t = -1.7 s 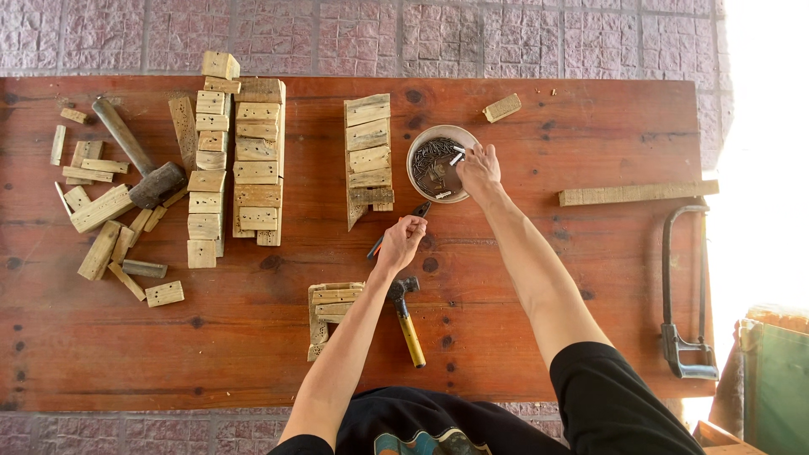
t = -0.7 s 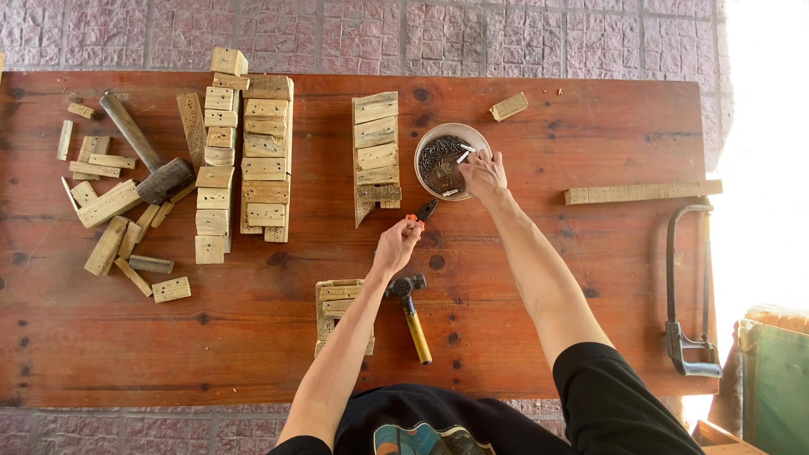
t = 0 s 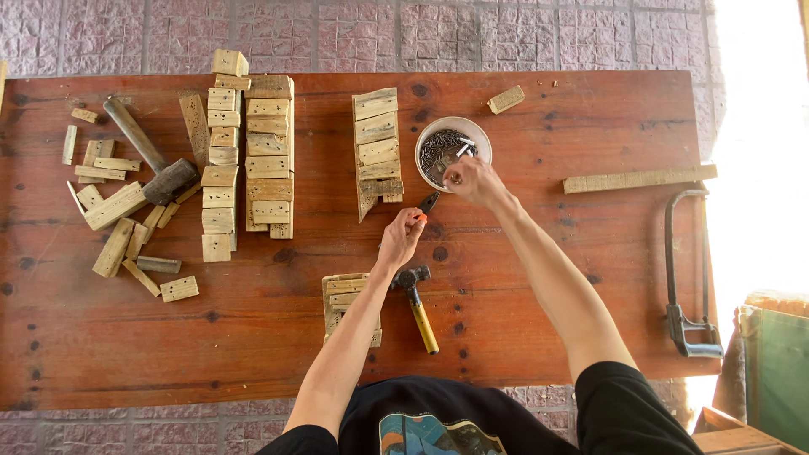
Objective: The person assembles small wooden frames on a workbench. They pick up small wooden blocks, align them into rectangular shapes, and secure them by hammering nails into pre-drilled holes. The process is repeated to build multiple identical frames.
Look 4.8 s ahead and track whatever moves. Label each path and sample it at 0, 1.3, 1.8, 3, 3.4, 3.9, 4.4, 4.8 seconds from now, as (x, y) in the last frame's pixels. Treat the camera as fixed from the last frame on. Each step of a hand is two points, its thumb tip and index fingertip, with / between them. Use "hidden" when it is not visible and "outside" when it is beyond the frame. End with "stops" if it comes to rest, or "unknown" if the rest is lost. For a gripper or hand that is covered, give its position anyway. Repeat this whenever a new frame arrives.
ball-peen hammer with yellow handle: (417, 303) (404, 303) (407, 302) (350, 323) (335, 332) stops
small metal nail: (445, 187) (320, 310) (328, 310) stops
left hand: (421, 222)/(421, 214) (322, 316)/(323, 312) (329, 314)/(331, 311) stops
right hand: (448, 183)/(447, 181) (405, 308)/(421, 298) (403, 310)/(415, 298) (352, 326)/(358, 328) (337, 335)/(348, 336) stops

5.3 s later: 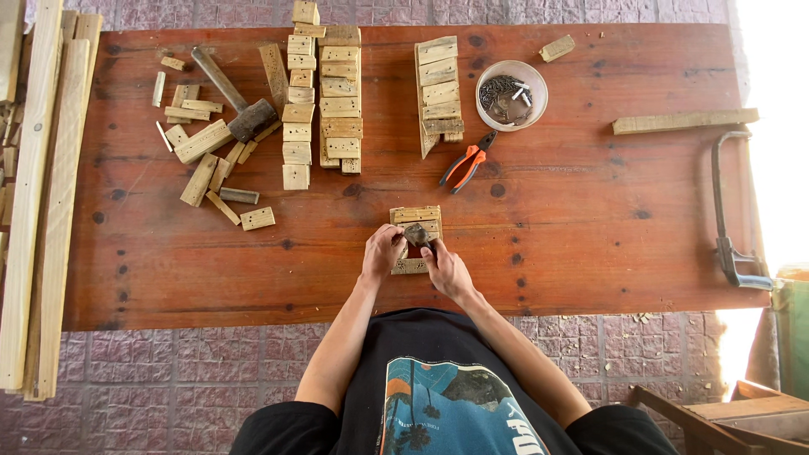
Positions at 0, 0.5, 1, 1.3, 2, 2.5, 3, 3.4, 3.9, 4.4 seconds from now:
left hand: (404, 239)/(403, 235) (405, 243)/(396, 211) stops

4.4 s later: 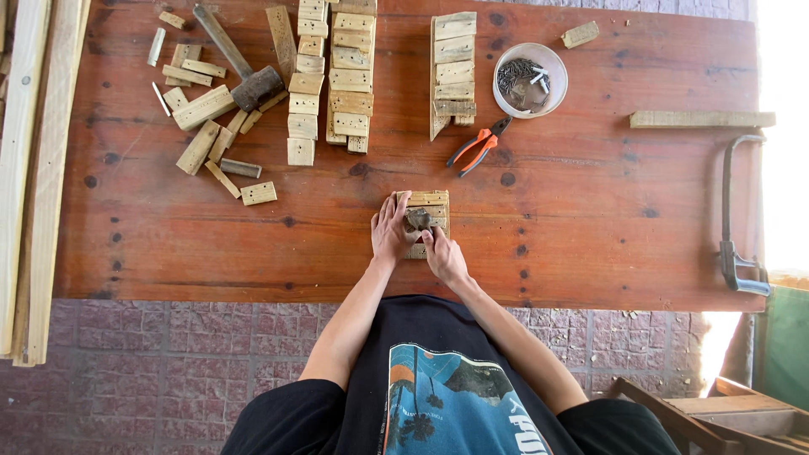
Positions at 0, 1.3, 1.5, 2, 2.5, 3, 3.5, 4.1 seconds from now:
ball-peen hammer with yellow handle: (423, 227) (485, 219) (486, 219) (487, 231) stops
left hand: (421, 233)/(408, 193) (418, 220)/(408, 191) (419, 220)/(407, 190) (410, 223)/(398, 203) (340, 229)/(335, 215) (235, 212)/(238, 206) (172, 124)/(174, 119) (164, 90)/(171, 86)
right hand: (426, 232)/(427, 231) (479, 233)/(494, 223) (480, 232)/(494, 219) (455, 229)/(457, 225) (370, 220)/(370, 220) (264, 195)/(268, 196) (211, 116)/(218, 111) (222, 86)/(228, 79)

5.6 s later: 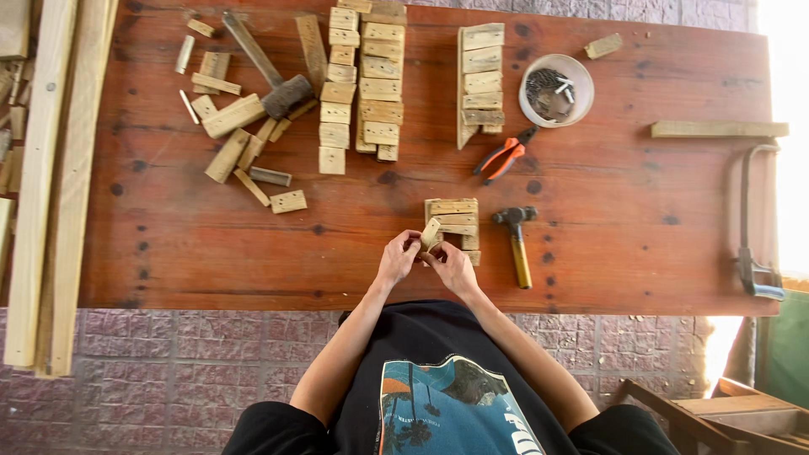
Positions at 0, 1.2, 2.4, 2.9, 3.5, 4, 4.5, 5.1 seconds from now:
small narrow wooden slat: (431, 234) (453, 242) (453, 239) (454, 239) (454, 239) (467, 241) stops
left hand: (419, 241)/(422, 236) (440, 241)/(430, 239) (438, 248)/(435, 234) (439, 247)/(436, 233) (444, 244)/(430, 226) (494, 183)/(485, 180) (539, 129)/(528, 133) (533, 123)/(525, 130)
right hand: (419, 255)/(431, 257) (470, 241)/(471, 240) (472, 247)/(476, 239) (472, 246)/(476, 239) (476, 247)/(480, 237) (529, 187)/(533, 185) (555, 114)/(558, 110) (542, 112)/(545, 105)

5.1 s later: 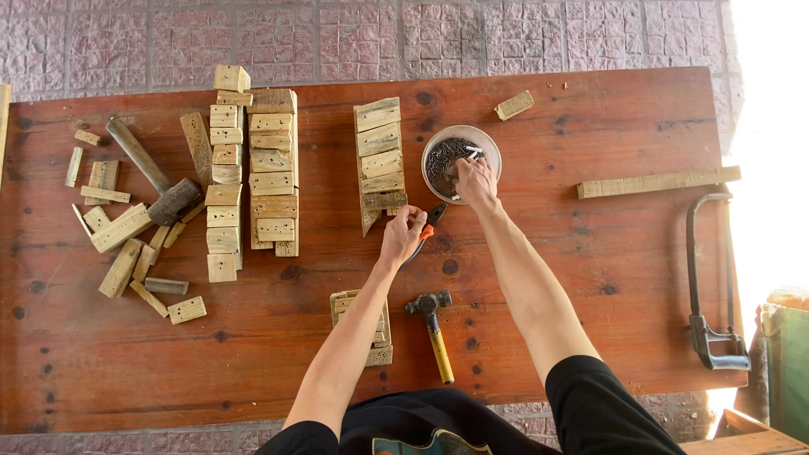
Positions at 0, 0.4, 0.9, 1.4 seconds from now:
right hand: (454, 182)/(457, 175) (467, 175)/(465, 173) (470, 186)/(469, 184) (471, 177)/(471, 177)

